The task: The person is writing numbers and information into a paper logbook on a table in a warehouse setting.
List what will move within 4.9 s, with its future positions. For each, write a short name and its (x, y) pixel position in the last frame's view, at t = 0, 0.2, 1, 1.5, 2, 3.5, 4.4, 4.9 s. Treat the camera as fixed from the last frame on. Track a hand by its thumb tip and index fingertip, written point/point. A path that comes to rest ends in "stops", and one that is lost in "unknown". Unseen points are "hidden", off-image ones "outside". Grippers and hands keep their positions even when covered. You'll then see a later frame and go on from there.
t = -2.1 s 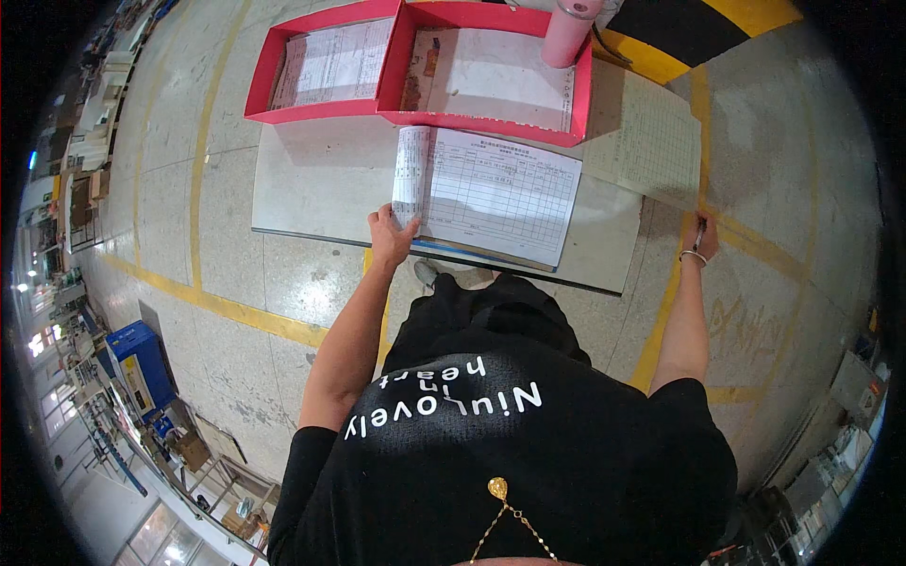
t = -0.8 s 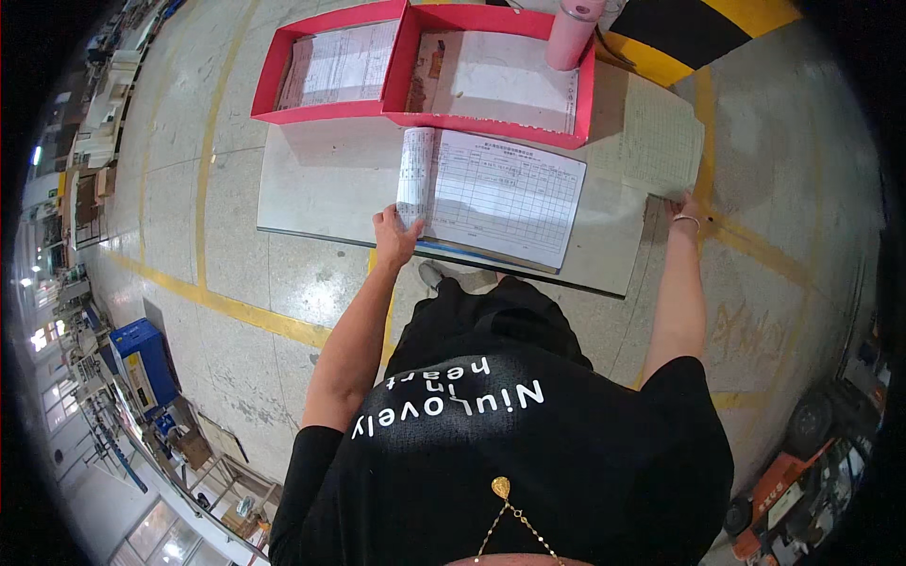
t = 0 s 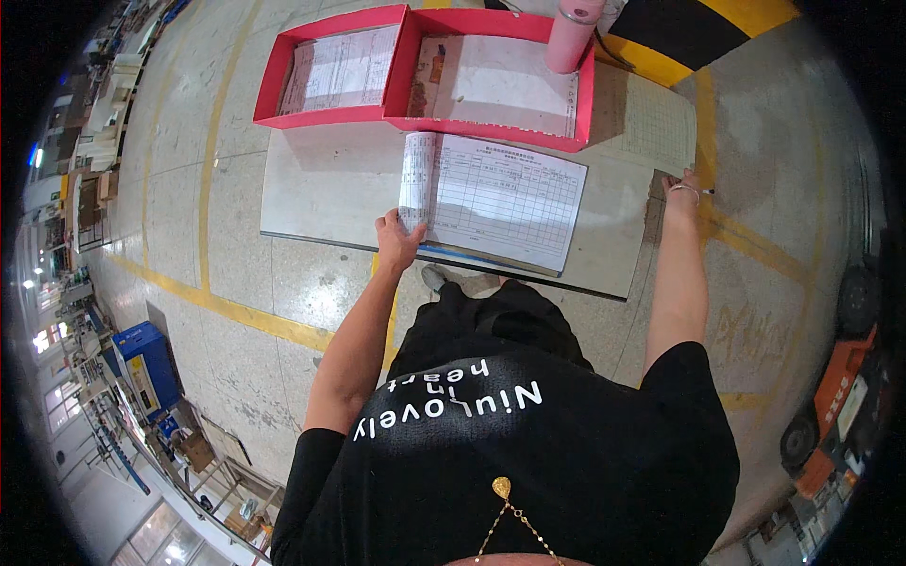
black and white pen: (697, 190) (670, 216) (606, 219) (602, 223) stops
right hand: (687, 164)/(682, 164) (663, 188)/(672, 187) (586, 205)/(595, 198) (586, 209)/(594, 200) (579, 214)/(588, 199) (575, 207)/(583, 210) stops

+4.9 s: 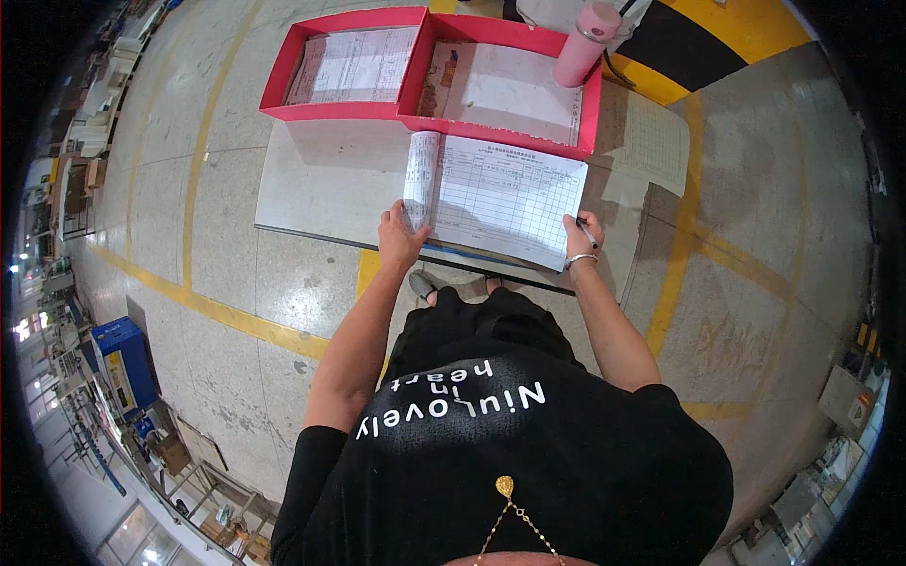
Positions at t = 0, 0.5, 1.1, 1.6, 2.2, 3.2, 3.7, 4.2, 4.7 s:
black and white pen: (587, 233) (586, 233) (585, 232) (584, 230) (583, 232) (587, 233) (586, 234) (594, 239) (537, 235)
left hand: (425, 230)/(400, 202) (426, 229)/(400, 202) (426, 229)/(401, 202) (426, 229)/(401, 200) (427, 228)/(403, 202) (429, 232)/(406, 206) (431, 233)/(407, 206) (436, 234)/(412, 207) (402, 215)/(401, 187)
right hand: (565, 215)/(572, 215) (564, 215)/(571, 213) (563, 216)/(572, 213) (563, 216)/(575, 213) (563, 218)/(575, 213) (566, 219)/(579, 213) (569, 221)/(582, 215) (584, 217)/(595, 215) (517, 205)/(515, 216)

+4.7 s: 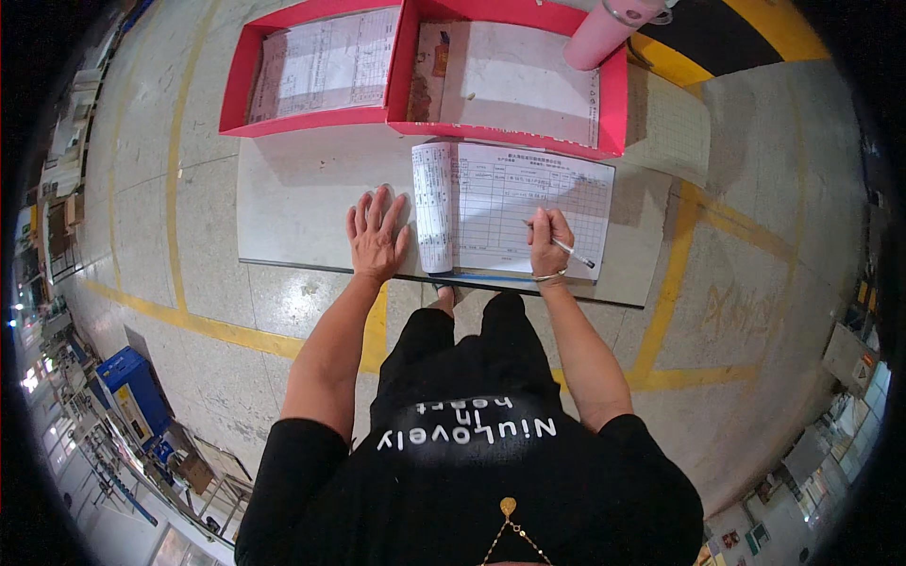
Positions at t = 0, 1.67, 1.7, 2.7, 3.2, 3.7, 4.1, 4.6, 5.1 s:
black and white pen: (561, 245) (549, 248) (548, 248) (548, 245) (548, 235) (556, 252) (544, 226) stops
right hand: (537, 211)/(535, 223) (541, 212)/(531, 225) (540, 212)/(531, 225) (540, 209)/(530, 224) (535, 196)/(529, 213) (550, 217)/(541, 229) (534, 184)/(527, 197) (530, 182)/(527, 196) (528, 180)/(525, 193)

